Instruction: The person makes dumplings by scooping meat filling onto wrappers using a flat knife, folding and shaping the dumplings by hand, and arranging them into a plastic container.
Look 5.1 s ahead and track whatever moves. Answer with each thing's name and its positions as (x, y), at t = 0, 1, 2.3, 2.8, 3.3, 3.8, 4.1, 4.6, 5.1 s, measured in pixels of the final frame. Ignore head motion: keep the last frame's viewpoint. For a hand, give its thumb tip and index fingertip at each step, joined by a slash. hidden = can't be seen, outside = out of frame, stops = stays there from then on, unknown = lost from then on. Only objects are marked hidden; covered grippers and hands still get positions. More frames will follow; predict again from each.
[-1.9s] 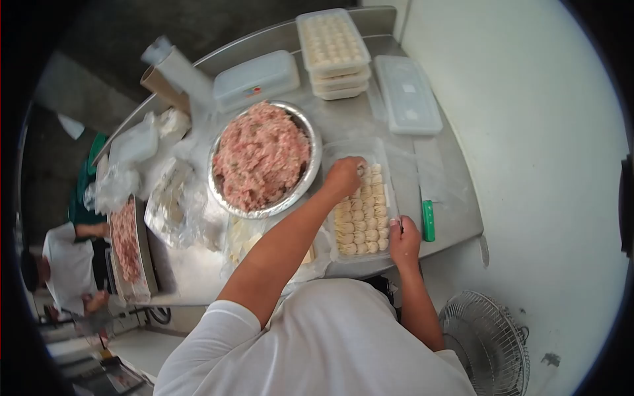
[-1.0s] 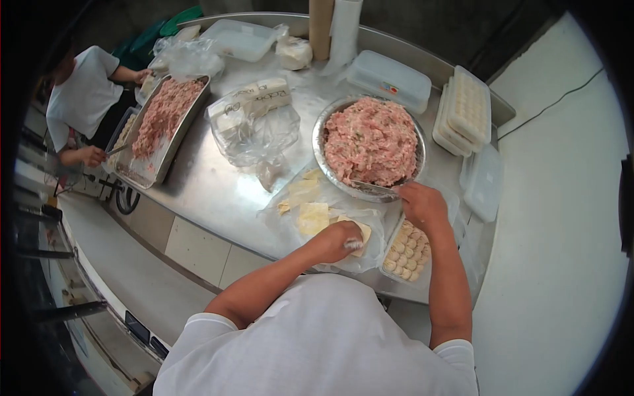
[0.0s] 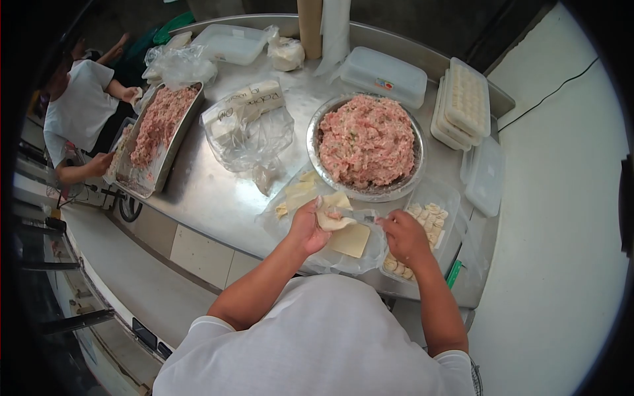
flat metal knife: (357, 214) (367, 227) (461, 241) (457, 244) (401, 201) (375, 190) (374, 180) (381, 185) (358, 211)
dumpling wrapper / dumpling: (334, 217) (342, 213) (432, 208) (431, 209) hidden hidden hidden hidden hidden
dumpling wrapper / dumpling: hidden hidden hidden hidden (356, 230) (358, 236) (318, 210) (332, 214) (335, 213)
left hand: (318, 194)/(334, 193) (357, 226)/(350, 205) (426, 209)/(438, 202) (420, 211)/(434, 205) (355, 256)/(366, 243) (354, 246)/(358, 241) (300, 192)/(317, 190) (320, 199)/(330, 196) (319, 195)/(337, 194)
right hand: (388, 227)/(379, 220) (398, 251)/(391, 238) (440, 251)/(445, 247) (436, 251)/(442, 247) (426, 223)/(422, 207) (398, 197)/(392, 190) (396, 190)/(391, 183) (400, 193)/(394, 188) (385, 225)/(378, 217)

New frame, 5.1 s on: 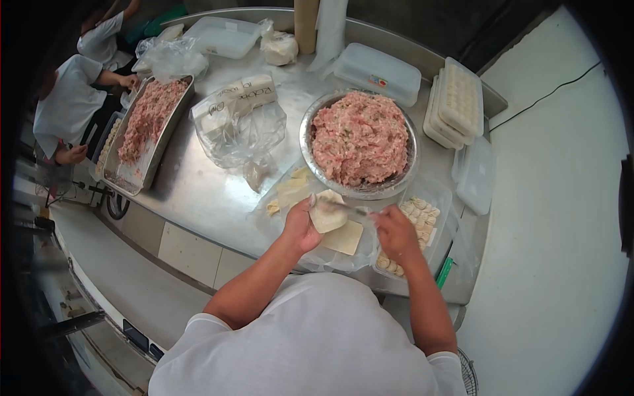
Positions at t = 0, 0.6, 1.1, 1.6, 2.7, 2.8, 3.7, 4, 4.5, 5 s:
flat metal knife: (352, 209) (352, 213) (344, 212) (354, 218) (437, 261) (449, 240) (450, 255) (420, 218) (369, 186) (367, 190)
dumpling wrapper / dumpling: (328, 211) (321, 210) (314, 210) (329, 203) (421, 255) (419, 234) (422, 202) hidden hidden hidden
dumpling wrapper / dumpling: hidden hidden hidden hidden hidden hidden hidden (353, 234) (351, 237) (319, 207)
left hand: (312, 193)/(330, 191) (322, 200)/(326, 203) (298, 185)/(318, 185) (338, 201)/(340, 190) (416, 257)/(432, 251) (411, 233)/(424, 229) (408, 221)/(427, 212) (343, 251)/(356, 238) (347, 244)/(350, 236) (308, 192)/(318, 188)
right hand: (379, 223)/(372, 215) (379, 220)/(372, 214) (376, 234)/(367, 221) (390, 244)/(382, 229) (434, 255)/(430, 251) (426, 253)/(424, 247) (429, 258)/(429, 253) (425, 239)/(424, 227) (403, 195)/(394, 190) (398, 196)/(390, 192)

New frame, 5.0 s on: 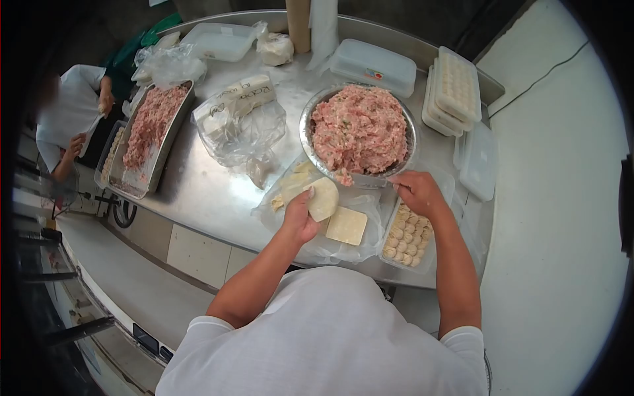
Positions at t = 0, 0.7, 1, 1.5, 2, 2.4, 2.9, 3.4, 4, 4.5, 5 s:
flat metal knife: (369, 179) (354, 211) (354, 214) (363, 218) (445, 233) (452, 247) (455, 233) (441, 233) (376, 170) (375, 175) (363, 194)
dumpling wrapper / dumpling: (322, 199) (334, 205) (333, 201) (339, 201) (392, 213) (425, 242) (436, 189) (437, 191) hidden hidden hidden
left hand: (311, 185)/(320, 181) (318, 190)/(335, 189) (319, 182)/(335, 181) (353, 216)/(354, 191) (414, 216)/(408, 216) (427, 245)/(448, 239) (440, 192)/(444, 185) (430, 194)/(441, 187) (332, 229)/(326, 217) (331, 214)/(324, 212) (304, 184)/(318, 181)
right hand: (400, 183)/(391, 179) (389, 222)/(379, 215) (392, 229)/(383, 219) (397, 246)/(391, 233) (414, 247)/(415, 246) (442, 242)/(439, 236) (435, 241)/(439, 236) (436, 237)/(440, 232) (398, 183)/(390, 176) (401, 180)/(395, 174) (392, 202)/(384, 193)

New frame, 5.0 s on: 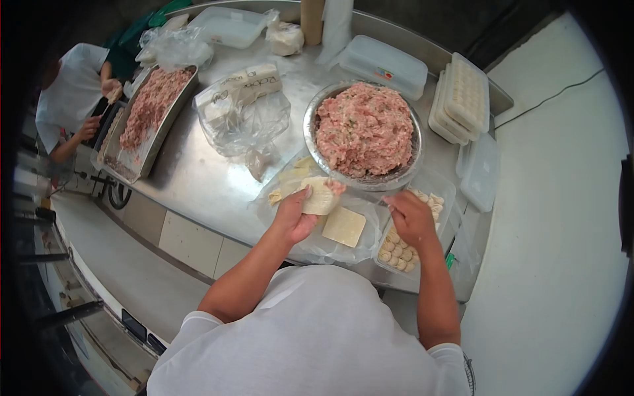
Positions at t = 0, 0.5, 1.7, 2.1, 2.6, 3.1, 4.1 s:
flat metal knife: (365, 197) (367, 176) (420, 243) (452, 246) (453, 248) (454, 247) (375, 169)
dumpling wrapper / dumpling: (318, 195) (313, 189) (387, 211) (450, 242) (458, 195) (456, 197) hidden
left hand: (304, 181)/(319, 178) (292, 174)/(308, 171) (376, 216)/(375, 208) (436, 239)/(439, 232) (438, 194)/(446, 187) (429, 201)/(443, 190) (346, 233)/(352, 224)
right hand: (393, 207)/(385, 198) (398, 191)/(390, 182) (430, 258)/(434, 250) (425, 246)/(421, 241) (429, 248)/(433, 243) (427, 248)/(429, 246) (401, 177)/(394, 172)

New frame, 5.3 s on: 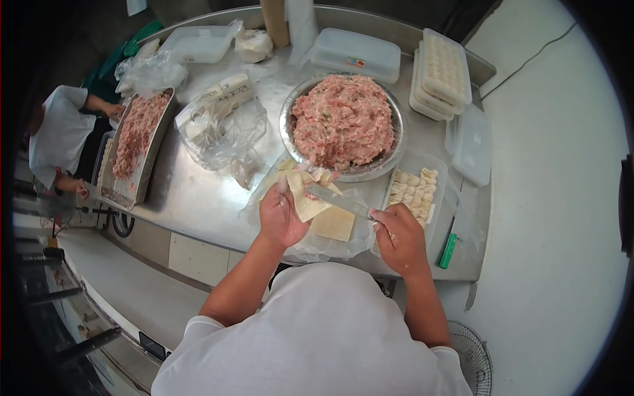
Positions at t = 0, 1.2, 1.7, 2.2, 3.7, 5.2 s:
flat metal knife: (343, 202) (443, 232) (449, 217) (447, 211) (342, 191) (382, 226)
dumpling wrapper / dumpling: (310, 194) (425, 225) (422, 173) (416, 173) hidden hidden
dumpling wrapper / dumpling: hidden hidden hidden hidden (312, 190) (349, 211)
left hand: (293, 173)/(311, 168) (423, 225)/(436, 218) (422, 180)/(425, 173) (411, 190)/(421, 175) (293, 175)/(308, 170) (356, 213)/(358, 202)
right hand: (382, 223)/(374, 211) (430, 227)/(426, 223) (428, 226)/(431, 221) (425, 223)/(428, 220) (367, 199)/(355, 191) (417, 245)/(413, 236)

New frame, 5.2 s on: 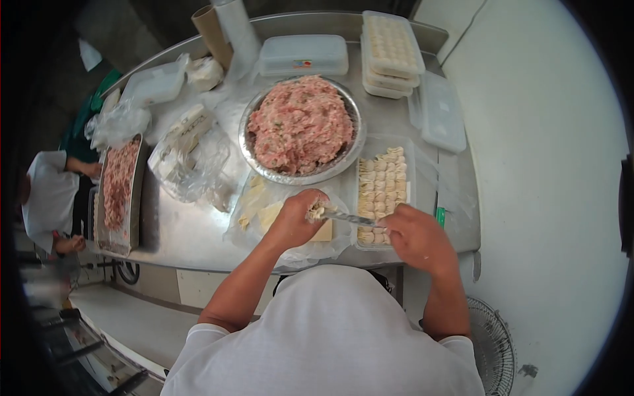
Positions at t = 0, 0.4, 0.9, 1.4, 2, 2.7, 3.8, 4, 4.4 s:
flat metal knife: (352, 219) (405, 194) (437, 185) (438, 197) (397, 168) (323, 162) (317, 176) (311, 168) (316, 196)
dumpling wrapper / dumpling: (318, 211) (372, 191) (393, 181) (386, 150) hidden hidden hidden hidden hidden
dumpling wrapper / dumpling: hidden hidden hidden hidden hidden (319, 219) (259, 203) (267, 198) (284, 204)
left hand: (326, 212)/(324, 200) (383, 187)/(385, 181) (392, 182)/(397, 173) (384, 152)/(389, 142) (355, 202)/(366, 181) (321, 238)/(324, 229) (241, 192)/(256, 181) (243, 190)/(258, 180) (260, 193)/(277, 184)
right hand: (392, 229)/(386, 221) (375, 218)/(373, 213) (410, 206)/(408, 198) (407, 210)/(408, 204) (401, 197)/(400, 183) (349, 156)/(340, 154) (345, 180)/(333, 176) (342, 166)/(332, 162) (344, 198)/(331, 194)

